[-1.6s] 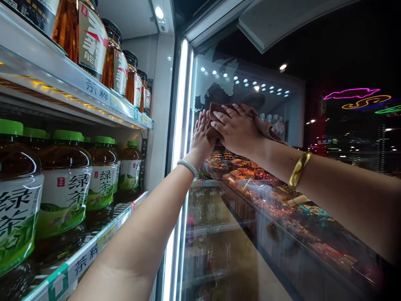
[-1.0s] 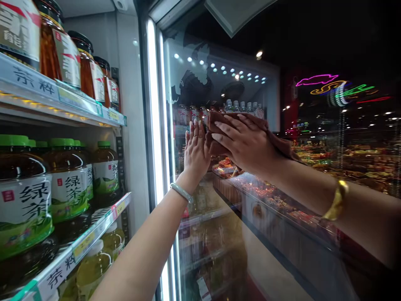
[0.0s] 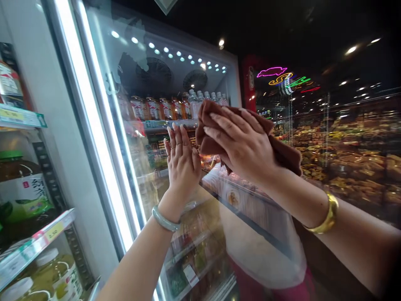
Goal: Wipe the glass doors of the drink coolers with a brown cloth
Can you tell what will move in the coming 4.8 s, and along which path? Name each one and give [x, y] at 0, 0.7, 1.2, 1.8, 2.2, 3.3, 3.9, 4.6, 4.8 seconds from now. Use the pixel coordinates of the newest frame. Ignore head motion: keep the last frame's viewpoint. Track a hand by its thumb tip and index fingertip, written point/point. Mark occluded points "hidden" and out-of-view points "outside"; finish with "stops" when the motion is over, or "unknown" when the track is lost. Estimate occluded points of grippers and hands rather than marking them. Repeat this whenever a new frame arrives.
brown cloth: [241, 138] [260, 153] [315, 169] [357, 168] [369, 192] outside [383, 234] [380, 245] [351, 261]
left hand: [195, 149]/[185, 126] [232, 156]/[223, 129] [254, 165]/[251, 136] [280, 187]/[279, 158] [281, 186]/[279, 158] [331, 212]/[326, 179] [331, 227]/[335, 196] [325, 256]/[321, 221] [307, 256]/[305, 223]
right hand: [214, 147]/[199, 130] [242, 161]/[231, 142] [277, 172]/[269, 148] [307, 175]/[323, 146] [325, 195]/[328, 173] [355, 203]/[368, 180] [354, 246]/[353, 228] [346, 258]/[347, 240] [329, 268]/[318, 252]

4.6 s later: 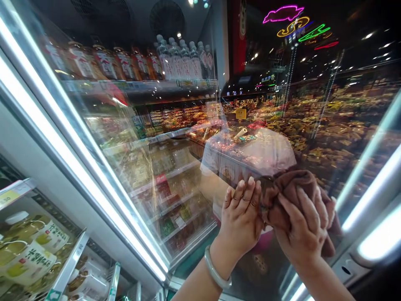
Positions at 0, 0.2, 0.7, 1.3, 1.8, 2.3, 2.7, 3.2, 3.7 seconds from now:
brown cloth: [300, 205] [276, 216] [245, 216] [221, 216] [196, 208] [195, 206] [179, 204] [181, 206] [181, 207]
left hand: [257, 213]/[258, 187] [243, 213]/[244, 190] [212, 210]/[210, 190] [185, 210]/[182, 190] [205, 245]/[191, 206] [197, 212]/[197, 197] [186, 207]/[178, 192] [190, 215]/[185, 204] [189, 216]/[185, 202]
right hand: [273, 214]/[275, 201] [259, 221]/[253, 211] [233, 222]/[224, 211] [213, 222]/[206, 210] [206, 230]/[197, 211] [224, 209]/[209, 198] [204, 203]/[201, 188] [197, 206]/[190, 199] [198, 207]/[187, 201]

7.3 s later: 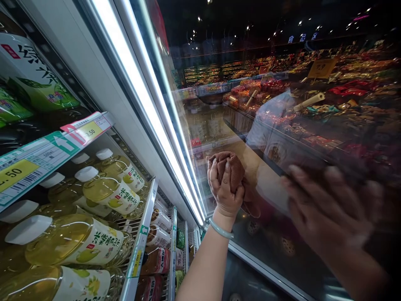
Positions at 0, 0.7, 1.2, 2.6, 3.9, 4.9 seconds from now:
brown cloth: [231, 177] [209, 179] [224, 194] [288, 229] outside outside
left hand: [236, 181]/[226, 163] [215, 178]/[198, 165] [234, 198]/[226, 182] [286, 231]/[311, 235] outside unknown
right hand: [280, 192]/[280, 179] [231, 184]/[221, 171] [234, 188]/[222, 174] [358, 259]/[326, 233] outside unknown

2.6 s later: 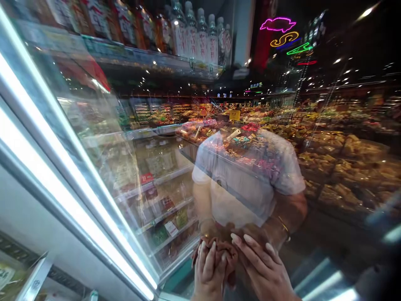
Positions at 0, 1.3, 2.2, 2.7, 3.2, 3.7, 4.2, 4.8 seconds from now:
brown cloth: [216, 258] [303, 273] [346, 254] [385, 235] [385, 224] [320, 208] [303, 216] [233, 204]
left hand: [218, 260]/[228, 255] [310, 285]/[320, 269] unknown
right hand: [249, 263]/[230, 250] [331, 288]/[316, 275] [378, 264]/outside outside outside [376, 204]/outside [331, 206]/[349, 176] [285, 203]/[283, 172]

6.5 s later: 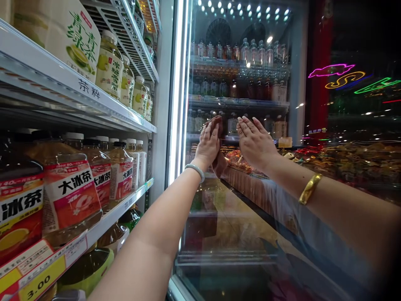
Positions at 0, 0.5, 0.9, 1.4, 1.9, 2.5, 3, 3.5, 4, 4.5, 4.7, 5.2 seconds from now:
brown cloth: [215, 142] [196, 147] [188, 152] [199, 165] [203, 170] [219, 177] [239, 183] [244, 182] [275, 190] [317, 207] [303, 200] [336, 221]
left hand: [218, 139]/[219, 126] [201, 142]/[201, 129] [197, 145]/[192, 136] [201, 162]/[202, 150] [211, 168]/[210, 153] [227, 177]/[224, 161] [240, 182]/[238, 164] [254, 183]/[249, 164] [245, 182]/[243, 160] [268, 189]/[265, 167] [271, 186]/[268, 166] [287, 194]/[283, 170]
right hand: [240, 139]/[236, 125] [231, 146]/[223, 134] [223, 154]/[216, 143] [222, 159]/[214, 147] [225, 166]/[215, 154] [242, 175]/[232, 160] [249, 177]/[240, 161] [271, 182]/[261, 161] [262, 189]/[267, 163] [292, 195]/[278, 176] [290, 190]/[280, 170] [313, 204]/[300, 184]

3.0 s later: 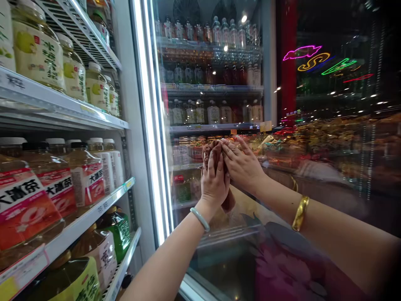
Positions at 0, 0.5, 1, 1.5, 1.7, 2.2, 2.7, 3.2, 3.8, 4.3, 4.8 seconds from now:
brown cloth: [216, 169] [220, 167] [246, 169] [279, 179] [268, 175] [292, 188] [333, 198] [384, 209] [367, 243] [335, 246] [320, 245]
left hand: [218, 168]/[213, 151] [230, 167]/[222, 149] [219, 167]/[215, 146] [241, 169]/[237, 150] [243, 167]/[239, 148] [257, 171]/[252, 151] [283, 175]/[278, 151] [303, 188]/[304, 162] [319, 243]/[319, 215] [315, 256]/[314, 226] [298, 249]/[302, 225]
right hand: [225, 161]/[215, 147] [243, 163]/[232, 145] [235, 171]/[237, 146] [260, 172]/[247, 156] [258, 167]/[249, 150] [276, 177]/[265, 161] [313, 183]/[304, 163] [358, 195]/[352, 172] [353, 244]/[360, 228] [338, 260]/[342, 242] [326, 262]/[317, 241]

